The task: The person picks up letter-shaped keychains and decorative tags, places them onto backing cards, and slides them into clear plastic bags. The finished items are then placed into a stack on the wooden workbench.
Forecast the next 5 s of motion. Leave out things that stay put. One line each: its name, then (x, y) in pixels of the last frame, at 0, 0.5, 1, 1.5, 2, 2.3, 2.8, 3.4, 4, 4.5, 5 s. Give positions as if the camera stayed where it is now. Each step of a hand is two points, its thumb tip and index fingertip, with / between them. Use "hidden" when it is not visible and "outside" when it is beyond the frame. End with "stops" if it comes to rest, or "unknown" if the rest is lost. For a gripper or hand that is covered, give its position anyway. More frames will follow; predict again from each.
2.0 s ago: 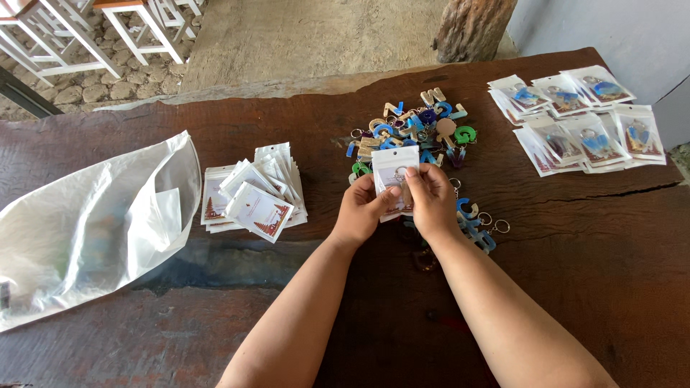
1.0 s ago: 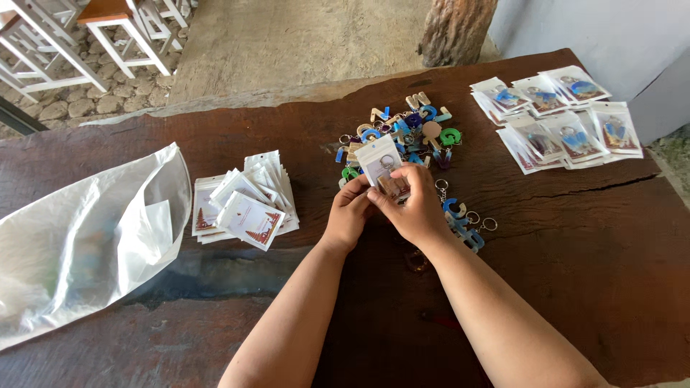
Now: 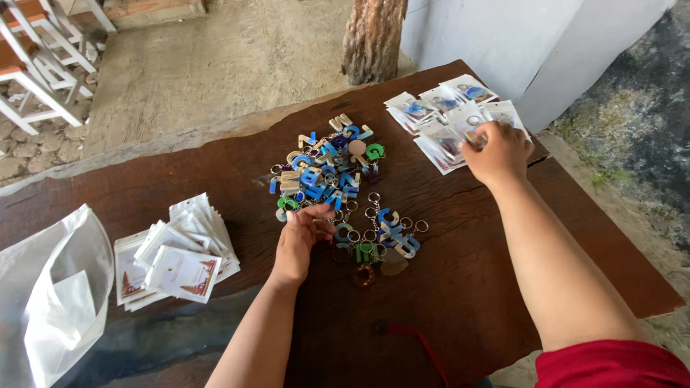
white plastic pouch with tan letter keychain: (471, 126) (470, 128) (458, 137) stops
white plastic pouch with printed card: (183, 274) (183, 274) (183, 274) (183, 274) (187, 277) (208, 236) (309, 219) (310, 239) (304, 200) stops
left hand: (285, 214)/(326, 205) (290, 213)/(327, 208) (310, 213)/(326, 208) (226, 230)/(221, 222) (179, 268)/(148, 260) (206, 233)/(196, 237) (309, 214)/(303, 211) (315, 233)/(305, 203) (320, 219)/(317, 213) (314, 228)/(312, 225) (310, 225)/(310, 225)
right hand: (463, 143)/(477, 135) (471, 140)/(481, 134) (412, 159)/(419, 158) (275, 236)/(278, 229) (285, 237)/(288, 236) (283, 231)/(283, 227) (319, 194)/(317, 193) (325, 226)/(320, 225) (319, 223)/(325, 224) (320, 228)/(328, 232) (319, 222)/(332, 231)

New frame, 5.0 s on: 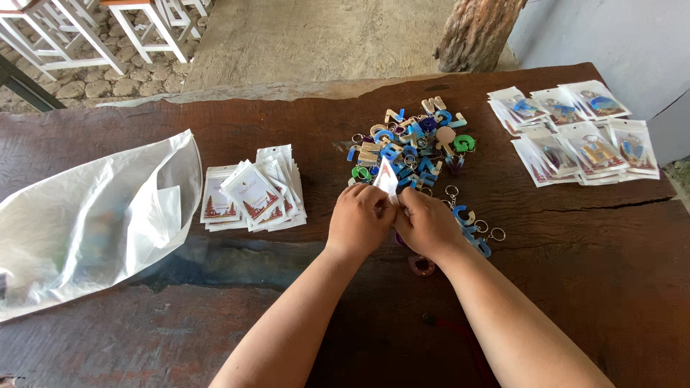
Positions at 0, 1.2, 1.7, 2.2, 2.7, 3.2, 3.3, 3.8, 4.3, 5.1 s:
white plastic pouch with printed card: (387, 180) (392, 181) (381, 176) (354, 194) (365, 195) (373, 197) (372, 200) (349, 196) stops
blue letter C keychain: (465, 216) (465, 216) (465, 216) (465, 216) (465, 216) (465, 216) (465, 216) (465, 216) (461, 212) (417, 195)
left hand: (386, 202)/(385, 201) (382, 203)/(379, 200) (378, 179)/(396, 176) (330, 176)/(353, 156) (339, 175)/(373, 162) (349, 179)/(380, 167) (352, 181)/(379, 168) (326, 173)/(352, 168) stops
right hand: (395, 201)/(405, 214) (398, 204)/(406, 202) (391, 194)/(388, 211) (373, 208)/(376, 225) (379, 203)/(378, 211) (384, 198)/(384, 206) (380, 197)/(383, 201) (383, 211)/(386, 209) (464, 211)/(472, 208) (427, 188)/(415, 183)

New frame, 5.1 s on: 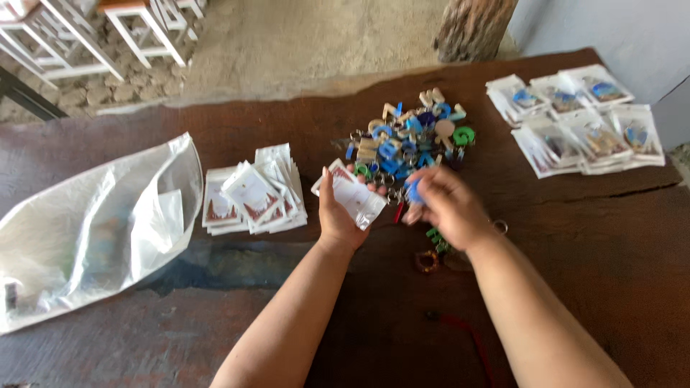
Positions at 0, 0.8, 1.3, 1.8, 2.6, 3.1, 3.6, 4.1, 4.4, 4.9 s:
white plastic pouch with printed card: (350, 193) (340, 193) (343, 194) (344, 194) (354, 196) (353, 196) (360, 196) (362, 192) (359, 188) (384, 180)
blue letter C keychain: (415, 193) (383, 213) (371, 212) (350, 203) (351, 194) (349, 194) (355, 188) (356, 182) (349, 180) (370, 180)
left hand: (324, 170)/(352, 166) (309, 171)/(340, 163) (311, 172)/(343, 163) (312, 174)/(346, 165) (333, 174)/(361, 167) (330, 172)/(360, 167) (354, 179)/(372, 168) (366, 182)/(380, 170) (362, 177)/(378, 167) (374, 182)/(368, 177)
right hand: (425, 185)/(412, 181) (378, 222)/(375, 201) (368, 224)/(381, 211) (366, 228)/(364, 204) (354, 261)/(367, 196) (352, 258)/(361, 200) (356, 254)/(366, 192) (357, 248)/(375, 204) (363, 229)/(375, 199) (402, 190)/(421, 179)

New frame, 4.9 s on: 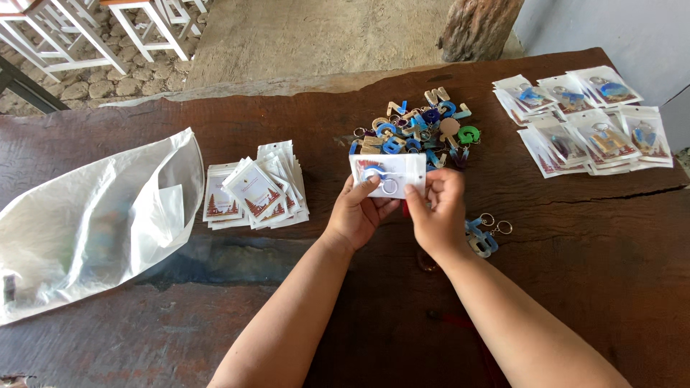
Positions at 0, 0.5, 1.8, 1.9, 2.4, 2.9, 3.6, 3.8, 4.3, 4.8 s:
white plastic pouch with printed card: (388, 176) (396, 205) (391, 208) (391, 208) (395, 206) (398, 209) (393, 207) (392, 208) (397, 205) (392, 186)
blue letter C keychain: (374, 176) (395, 219) (388, 221) (389, 221) (390, 219) (394, 223) (388, 221) (387, 221) (396, 219) (396, 200)
left hand: (378, 177)/(372, 172) (402, 194)/(398, 191) (401, 189)/(395, 194) (399, 189)/(393, 195) (389, 186)/(386, 194) (390, 186)/(386, 195) (392, 189)/(388, 194) (392, 189)/(388, 194) (386, 185)/(380, 200) (398, 184)/(391, 190)
right hand: (406, 186)/(426, 175) (408, 191)/(421, 172) (401, 192)/(398, 198) (400, 191)/(400, 197) (400, 189)/(401, 196) (399, 189)/(400, 197) (400, 189)/(403, 201) (404, 188)/(410, 203) (405, 186)/(408, 199) (403, 188)/(418, 180)

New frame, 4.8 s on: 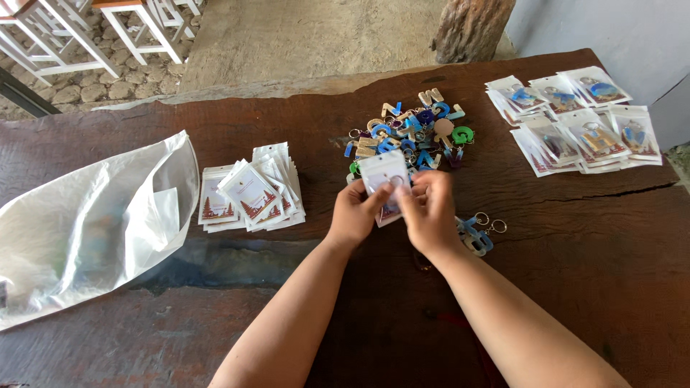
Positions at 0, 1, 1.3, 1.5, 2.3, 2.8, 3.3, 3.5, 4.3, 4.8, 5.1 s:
white plastic pouch with printed card: (387, 186) (384, 160) (391, 164) (382, 174) (401, 178) (517, 118) (662, 122) (654, 122) (645, 136) stops
blue letter C keychain: (391, 200) (389, 176) (390, 180) (388, 187) (409, 191) (525, 134) (664, 134) (657, 131) (646, 142) stops
left hand: (393, 184)/(386, 190) (389, 199)/(385, 187) (383, 201)/(383, 188) (379, 185)/(382, 186) (393, 193)/(397, 196) (398, 198)/(405, 191) (399, 200)/(404, 193) (399, 199)/(404, 192) (380, 198)/(382, 189) (248, 186)/(233, 182) (253, 186)/(236, 183)
right hand: (398, 188)/(413, 180) (401, 188)/(410, 176) (404, 192)/(403, 185) (401, 194)/(406, 181) (393, 207)/(414, 191) (494, 153)/(521, 139) (627, 139)/(660, 138) (630, 137)/(653, 135) (454, 166)/(462, 154) (374, 216)/(379, 206) (385, 214)/(389, 214)

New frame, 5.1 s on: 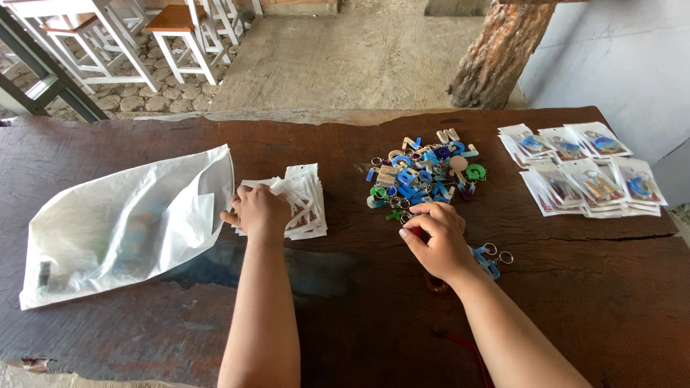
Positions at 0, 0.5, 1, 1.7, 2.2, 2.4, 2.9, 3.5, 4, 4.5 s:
white plastic pouch with printed card: (272, 203) (331, 183) (398, 236) (399, 217) (418, 196) (428, 198) (419, 196) (419, 200) (405, 196) (381, 206)
left hand: (283, 197)/(267, 193) (316, 176)/(305, 170) (401, 229)/(399, 193) (398, 216)/(394, 190) (418, 225)/(410, 220) (419, 223)/(412, 221) (406, 221)/(403, 223) (397, 226)/(391, 228) (422, 223)/(412, 236) (359, 192)/(381, 174)
right hand: (405, 231)/(408, 232) (423, 212)/(424, 208) (414, 217)/(414, 211) (413, 221)/(412, 218) (412, 224)/(417, 226) (413, 225)/(416, 225) (415, 227)/(415, 224) (410, 223)/(420, 220) (430, 214)/(434, 216) (396, 224)/(404, 236)

